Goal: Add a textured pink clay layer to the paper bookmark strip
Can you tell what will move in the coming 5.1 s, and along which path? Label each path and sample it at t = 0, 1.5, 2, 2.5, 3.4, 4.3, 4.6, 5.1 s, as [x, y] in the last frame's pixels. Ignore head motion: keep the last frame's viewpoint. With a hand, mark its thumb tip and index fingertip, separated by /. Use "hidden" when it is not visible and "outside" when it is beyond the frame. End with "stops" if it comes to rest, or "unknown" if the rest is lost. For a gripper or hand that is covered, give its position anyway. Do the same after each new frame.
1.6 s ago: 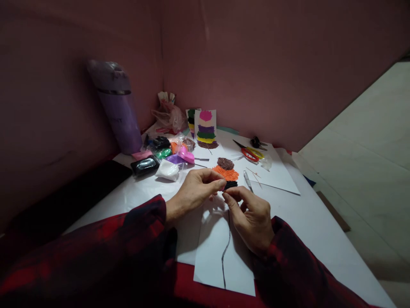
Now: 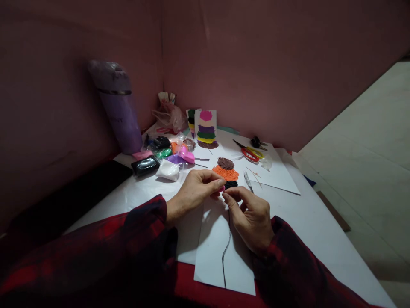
left hand: [228, 181]/[224, 187] [227, 187]/[229, 178] [223, 188]/[225, 184] [226, 187]/[224, 182] [223, 188]/[225, 184] [226, 185]/[225, 181] [226, 186]/[224, 184] [223, 187]/[227, 181]

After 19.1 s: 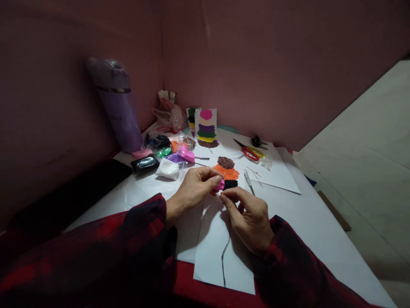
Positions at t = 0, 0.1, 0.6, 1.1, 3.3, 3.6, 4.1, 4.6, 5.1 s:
small lump of pink clay: [220, 185] [218, 188] [220, 182] [223, 186] [214, 174] [216, 175] [218, 176] [221, 176] [223, 181]
left hand: [225, 179]/[223, 181] [226, 182]/[223, 182] [226, 186]/[225, 177] [226, 188]/[224, 184] [222, 174]/[221, 174] [216, 168]/[214, 172] [213, 168]/[217, 170] [232, 180]/[230, 171] [235, 183]/[230, 188]

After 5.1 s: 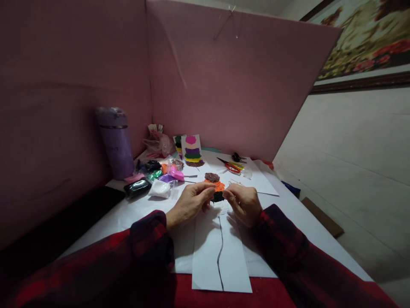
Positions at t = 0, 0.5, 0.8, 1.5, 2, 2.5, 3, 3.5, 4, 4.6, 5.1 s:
small lump of pink clay: [210, 190] [213, 194] [216, 196] stops
left hand: [219, 189]/[216, 195] [219, 188]/[220, 194] [221, 195]/[219, 190] [224, 193]/[218, 198] [225, 195]/[219, 201] [222, 192]/[216, 191] [224, 195]/[217, 202] stops
right hand: [226, 192]/[226, 202] [216, 199]/[218, 194] [216, 200]/[216, 193] [218, 197]/[219, 196] [218, 197]/[217, 194] [217, 198]/[216, 195] stops

